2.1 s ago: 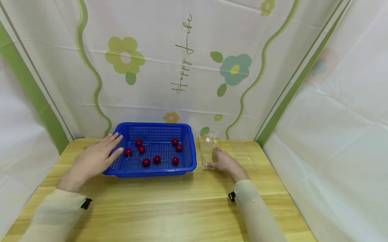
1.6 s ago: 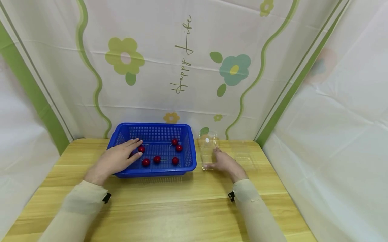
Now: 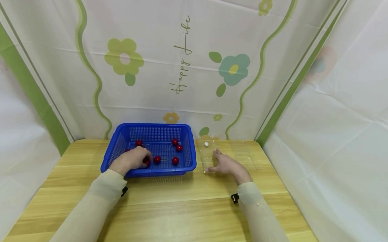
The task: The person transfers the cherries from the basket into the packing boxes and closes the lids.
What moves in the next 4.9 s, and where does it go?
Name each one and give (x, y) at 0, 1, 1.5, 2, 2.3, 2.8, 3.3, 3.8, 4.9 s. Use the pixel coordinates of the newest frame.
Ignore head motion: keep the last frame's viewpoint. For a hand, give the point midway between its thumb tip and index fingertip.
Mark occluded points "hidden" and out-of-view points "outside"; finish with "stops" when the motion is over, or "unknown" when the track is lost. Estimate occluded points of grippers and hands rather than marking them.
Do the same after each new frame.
red cherry: (147, 163) (168, 156) (181, 155) (193, 154) (200, 156) (208, 158) (209, 162) stops
left hand: (147, 166) (170, 159) (185, 158) (195, 158) (202, 159) (211, 162) (212, 164) (214, 163) (191, 154)

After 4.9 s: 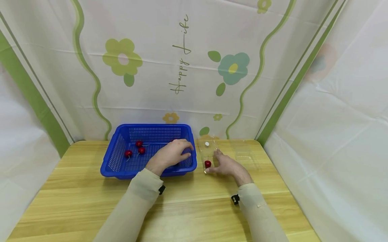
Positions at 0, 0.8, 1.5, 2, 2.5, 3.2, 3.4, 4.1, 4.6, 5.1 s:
red cherry: hidden hidden hidden (158, 160) (163, 159) (171, 158) (173, 157) (180, 154) (192, 151) (201, 153)
left hand: (191, 155) (171, 154) (160, 161) (159, 165) (164, 164) (173, 162) (175, 162) (182, 159) (195, 155) (205, 156)

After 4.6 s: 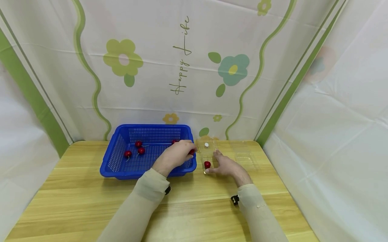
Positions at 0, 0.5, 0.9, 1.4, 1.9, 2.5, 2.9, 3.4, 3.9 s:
red cherry: (192, 152) (201, 154) (207, 155) (209, 157) (214, 167) stops
left hand: (195, 155) (204, 156) (208, 158) (209, 158) (209, 157) (205, 155) (196, 153) (184, 152) (180, 155)

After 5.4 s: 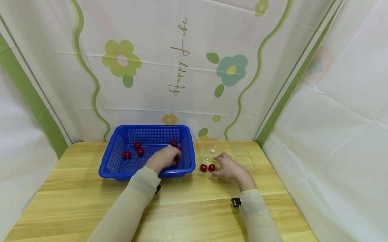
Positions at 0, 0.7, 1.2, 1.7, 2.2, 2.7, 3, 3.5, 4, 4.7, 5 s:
red cherry: (176, 160) (177, 151) (181, 146) (192, 146) (201, 152) (206, 157) (208, 160) stops
left hand: (177, 164) (179, 154) (184, 149) (195, 149) (204, 154) (208, 160) (209, 161) (212, 167) (209, 160) (199, 154) (192, 156)

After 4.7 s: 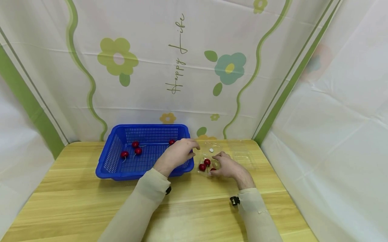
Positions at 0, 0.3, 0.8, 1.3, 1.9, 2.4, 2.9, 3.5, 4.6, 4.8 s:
red cherry: (124, 155) (124, 155) (124, 155) (124, 155) (124, 155) hidden hidden hidden hidden (134, 158)
left hand: (198, 154) (191, 155) (181, 159) (174, 163) (155, 160) (142, 157) (133, 157) (128, 158) unknown

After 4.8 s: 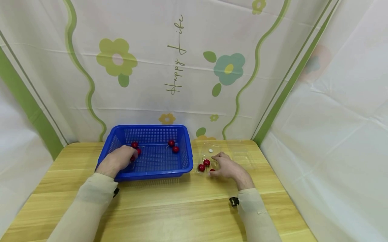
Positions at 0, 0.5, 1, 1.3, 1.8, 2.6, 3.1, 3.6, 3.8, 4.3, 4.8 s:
red cherry: (133, 159) (146, 156) (156, 156) (160, 155) (168, 154) (182, 151) (193, 154) (201, 158) (204, 159) hidden hidden
left hand: (131, 161) (147, 160) (158, 160) (162, 159) (171, 157) (185, 153) (196, 156) (204, 161) (207, 162) (209, 164) (208, 165)

